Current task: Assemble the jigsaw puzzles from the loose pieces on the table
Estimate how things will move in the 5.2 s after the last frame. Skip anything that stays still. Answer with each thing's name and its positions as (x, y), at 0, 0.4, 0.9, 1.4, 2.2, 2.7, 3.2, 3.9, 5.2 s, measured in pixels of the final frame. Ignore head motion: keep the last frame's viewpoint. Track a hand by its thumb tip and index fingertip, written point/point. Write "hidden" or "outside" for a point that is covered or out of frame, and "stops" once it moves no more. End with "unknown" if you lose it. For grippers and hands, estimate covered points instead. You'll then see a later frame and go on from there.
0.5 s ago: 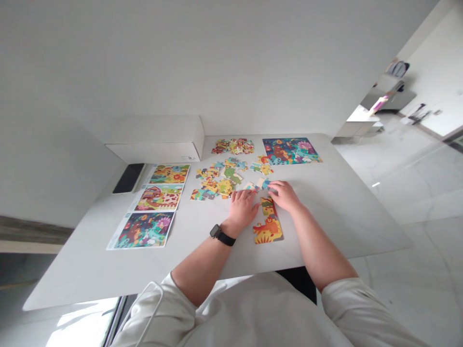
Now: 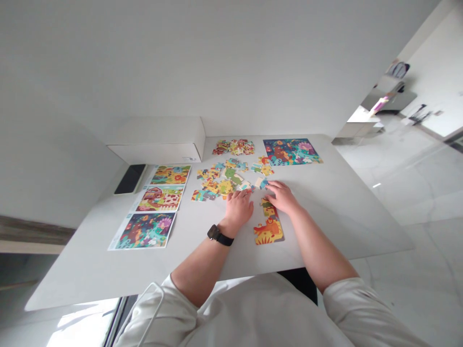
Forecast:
green treetop puzzle piece: (230, 173) (230, 173) (230, 173) (230, 173) (228, 171) (229, 172) (229, 174) (265, 178) (266, 188)
left hand: (250, 202)/(253, 193) (248, 201)/(251, 193) (252, 204)/(254, 192) (245, 201)/(240, 189) (236, 196)/(231, 191) (240, 194)/(239, 195) (245, 198)/(245, 198) (252, 187)/(248, 190) (261, 206)/(263, 198)
right hand: (267, 195)/(263, 188) (265, 193)/(262, 186) (264, 194)/(262, 187) (264, 193)/(262, 185) (229, 176)/(231, 170) (232, 173)/(231, 170) (226, 177)/(228, 172) (269, 179)/(272, 178) (271, 189)/(269, 182)

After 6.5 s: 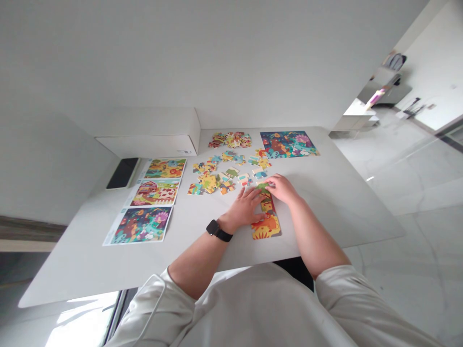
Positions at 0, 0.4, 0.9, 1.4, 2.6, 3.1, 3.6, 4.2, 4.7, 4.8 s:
left hand: (264, 216)/(267, 197) (267, 211)/(268, 194) (266, 212)/(265, 195) (247, 193)/(246, 183) (225, 185)/(229, 180) (226, 177)/(228, 172) (220, 171)/(214, 189) (200, 192)/(199, 194) (212, 191)/(212, 182) (215, 188)/(215, 181)
right hand: (266, 187)/(263, 184) (267, 187)/(263, 185) (267, 188)/(264, 187) (268, 182)/(265, 180) (261, 182)/(258, 179) (270, 173)/(266, 170) (273, 167)/(272, 179) (267, 173)/(267, 181) (267, 174)/(266, 179) (268, 173)/(266, 177)

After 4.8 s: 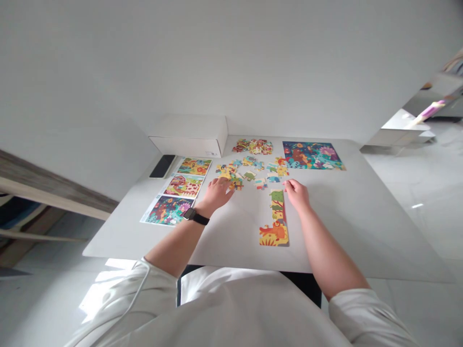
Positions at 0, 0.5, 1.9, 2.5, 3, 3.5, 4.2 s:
green and blue puzzle piece: (271, 168) (271, 168) (262, 188) (262, 190) (263, 192) (269, 194) (268, 195)
left hand: (233, 189)/(234, 183) (264, 170)/(266, 165) (260, 185)/(255, 182) (259, 195)/(260, 185) (258, 196)/(261, 188) (261, 200)/(265, 194) (261, 199)/(267, 195)
right hand: (285, 182)/(283, 186) (290, 175)/(285, 181) (269, 189)/(268, 188) (266, 190)/(267, 192) (268, 189)/(266, 189) (279, 191)/(274, 189) (277, 195)/(272, 191)

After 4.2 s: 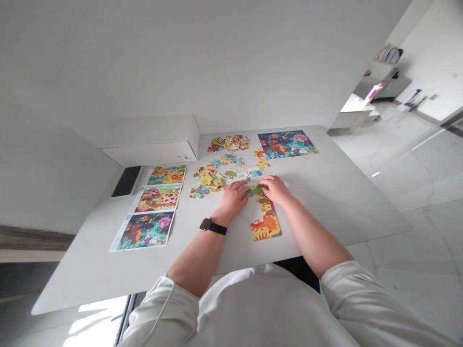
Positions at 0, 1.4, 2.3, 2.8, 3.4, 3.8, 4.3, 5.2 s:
blue and cream puzzle piece: (255, 173) (255, 173) (255, 173) (255, 173) (256, 173) (249, 172) (234, 181) (240, 181)
left hand: (247, 195)/(252, 190) (242, 193)/(246, 182) (212, 188)/(218, 189) (235, 181)/(235, 174) (251, 177)/(253, 167) (242, 175)/(243, 165) (229, 183)/(224, 173) (229, 178)/(227, 176)
right hand: (262, 188)/(256, 185) (257, 192)/(253, 189) (268, 181)/(263, 185) (270, 174)/(267, 174) (273, 171)/(269, 172) (270, 174)/(266, 172) (242, 184)/(244, 178) (245, 183)/(248, 185)

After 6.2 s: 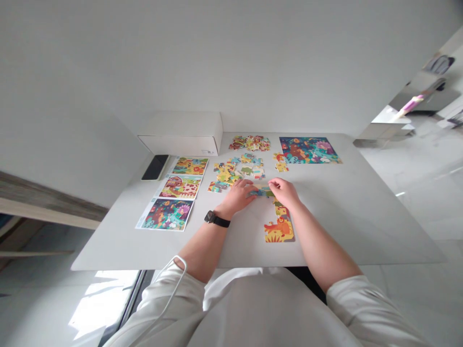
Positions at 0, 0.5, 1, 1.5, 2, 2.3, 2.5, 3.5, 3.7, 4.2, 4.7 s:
left hand: (254, 197)/(258, 192) (255, 196)/(259, 193) (255, 196)/(260, 193) (255, 195)/(260, 192) (256, 198)/(260, 196) (259, 202)/(265, 198) (260, 203)/(265, 198) (229, 185)/(234, 177) (228, 184)/(234, 177) (234, 183)/(239, 179) (242, 176)/(244, 171)
right hand: (270, 185)/(268, 186) (269, 186)/(267, 187) (267, 191)/(263, 192) (266, 192)/(261, 191) (266, 200)/(263, 193) (273, 203)/(267, 196) (273, 202)/(267, 195) (274, 188)/(270, 188) (274, 188)/(270, 188) (272, 190)/(269, 189) (274, 185)/(273, 188)

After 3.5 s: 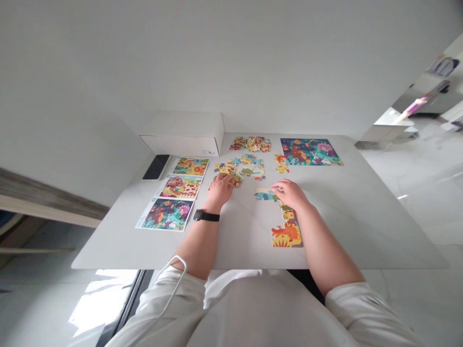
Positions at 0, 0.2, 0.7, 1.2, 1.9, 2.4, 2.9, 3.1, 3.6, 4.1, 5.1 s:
cream, teal and red puzzle piece: (259, 174) (259, 174) (259, 174) (259, 174) (260, 174) (261, 173) (252, 188) (254, 185) (254, 183) (256, 183) (249, 194)
left hand: (230, 185)/(234, 178) (229, 185)/(235, 178) (234, 184)/(240, 180) (243, 177)/(244, 172) (260, 180)/(256, 171) (260, 172)/(256, 171) (252, 185)/(246, 181) (249, 181)/(245, 178) (250, 184)/(243, 181) (249, 183)/(243, 179) (247, 198)/(252, 197)
right hand: (274, 189)/(271, 189) (274, 190)/(270, 190) (273, 191)/(270, 191) (275, 186)/(274, 189) (277, 183)/(274, 186) (276, 183)/(274, 185) (259, 192)/(262, 196) (260, 189)/(263, 194) (261, 187)/(264, 191) (262, 187)/(264, 192) (266, 192)/(263, 193)

